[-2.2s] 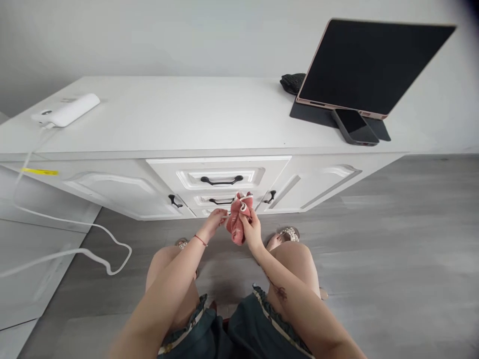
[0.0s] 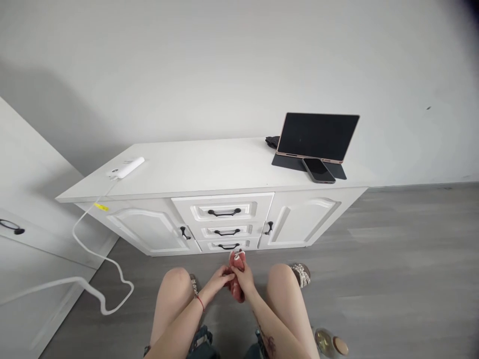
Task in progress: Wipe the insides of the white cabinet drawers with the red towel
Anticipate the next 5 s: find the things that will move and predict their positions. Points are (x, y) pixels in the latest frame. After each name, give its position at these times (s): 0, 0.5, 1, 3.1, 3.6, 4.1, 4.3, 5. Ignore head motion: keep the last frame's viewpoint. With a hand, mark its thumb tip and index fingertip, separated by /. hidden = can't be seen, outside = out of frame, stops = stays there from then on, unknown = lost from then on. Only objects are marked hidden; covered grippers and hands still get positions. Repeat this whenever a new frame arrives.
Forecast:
red towel: (237, 274) (241, 276) (245, 278) hidden (209, 203) (216, 244) (223, 247) (234, 204)
white drawer with black handle: (224, 208) (224, 208) (225, 211) (223, 247) (224, 252) stops
left hand: (236, 275)/(234, 274) (217, 227)/(216, 228) (220, 215)/(218, 219) (214, 269)/(224, 273) (216, 274)/(224, 280) (216, 278)/(221, 288) (216, 278)/(220, 291) (217, 276)/(225, 280)

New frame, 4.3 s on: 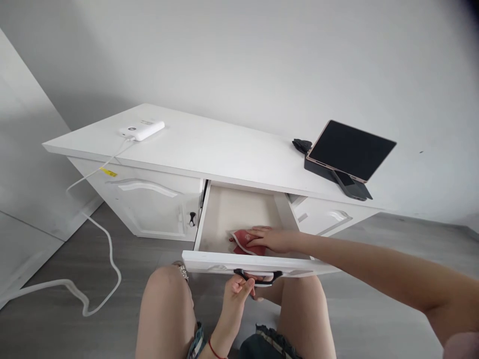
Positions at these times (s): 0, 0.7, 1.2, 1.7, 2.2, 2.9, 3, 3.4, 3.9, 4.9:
red towel: (246, 242) (253, 199) (256, 203) (268, 247) (333, 217) (252, 232) (248, 232) (213, 227) (250, 231) (285, 242)
white drawer with black handle: (254, 252) (254, 248) (256, 250) (256, 252) (260, 237) hidden hidden hidden (262, 223) (264, 224)
left hand: (253, 277)/(253, 291) (252, 275)/(256, 279) (253, 276)/(256, 282) (252, 277)/(253, 290) (254, 255)/(255, 262) unknown
right hand: (262, 251)/(245, 247) (261, 205)/(252, 199) (267, 210)/(255, 205) (283, 261)/(267, 254) (336, 234)/(326, 212) (261, 244)/(248, 226) (257, 242)/(243, 226) (217, 236)/(207, 230) (254, 238)/(247, 234) (277, 249)/(284, 243)

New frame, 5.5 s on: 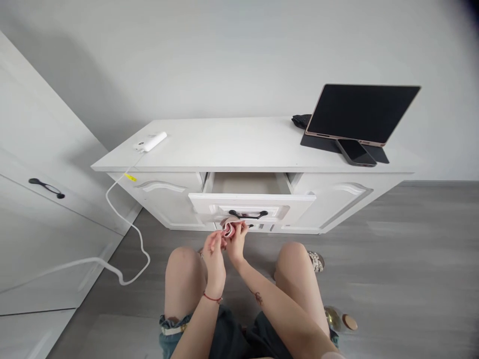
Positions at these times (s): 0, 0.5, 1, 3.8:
red towel: (228, 230) (211, 215) (262, 200) (246, 257)
left hand: (221, 234)/(223, 233) (208, 245)/(208, 245) (244, 222)/(242, 222) (240, 240)/(244, 244)
right hand: (230, 235)/(232, 222) (217, 222)/(208, 212) (264, 214)/(259, 200) (247, 264)/(242, 245)

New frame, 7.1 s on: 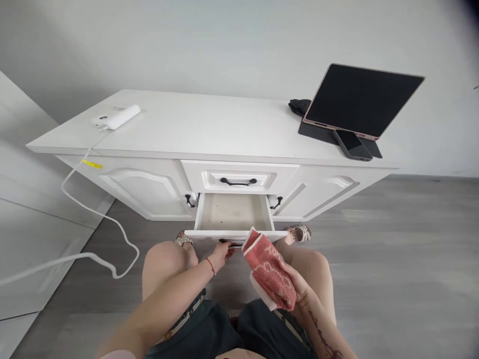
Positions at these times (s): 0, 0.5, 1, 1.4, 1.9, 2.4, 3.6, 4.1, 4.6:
red towel: (269, 270) (237, 216) (214, 233) (210, 230) (217, 215) (222, 203) (244, 220) (242, 215) (241, 211)
white drawer with black handle: (235, 226) (232, 236) stops
left hand: (233, 242)/(233, 240) (232, 255)/(232, 253) (232, 254)/(231, 253) (232, 254)/(233, 251) stops
right hand: (277, 261)/(266, 264) (235, 218)/(232, 212) (222, 236)/(211, 230) (216, 240)/(207, 242) unknown

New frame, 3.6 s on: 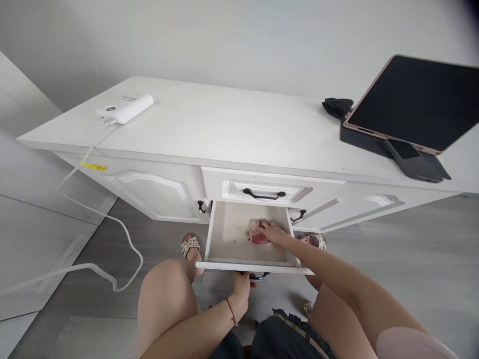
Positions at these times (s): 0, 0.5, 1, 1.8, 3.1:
red towel: (259, 231) (257, 226) (256, 220) (281, 244) (232, 237)
white drawer with black handle: (251, 253) (254, 254) (253, 255) (251, 238) hidden
left hand: (249, 271)/(249, 265) (250, 268)/(250, 269) (249, 270)/(249, 266) (249, 253)/(250, 250) unknown

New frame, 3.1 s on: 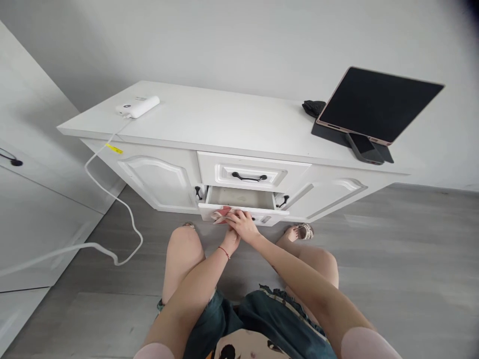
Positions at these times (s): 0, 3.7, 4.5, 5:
red towel: (223, 214) (299, 220) (247, 331) (243, 331)
right hand: (232, 225)/(224, 219) (303, 214)/(299, 216) outside/(244, 311) outside/(239, 313)

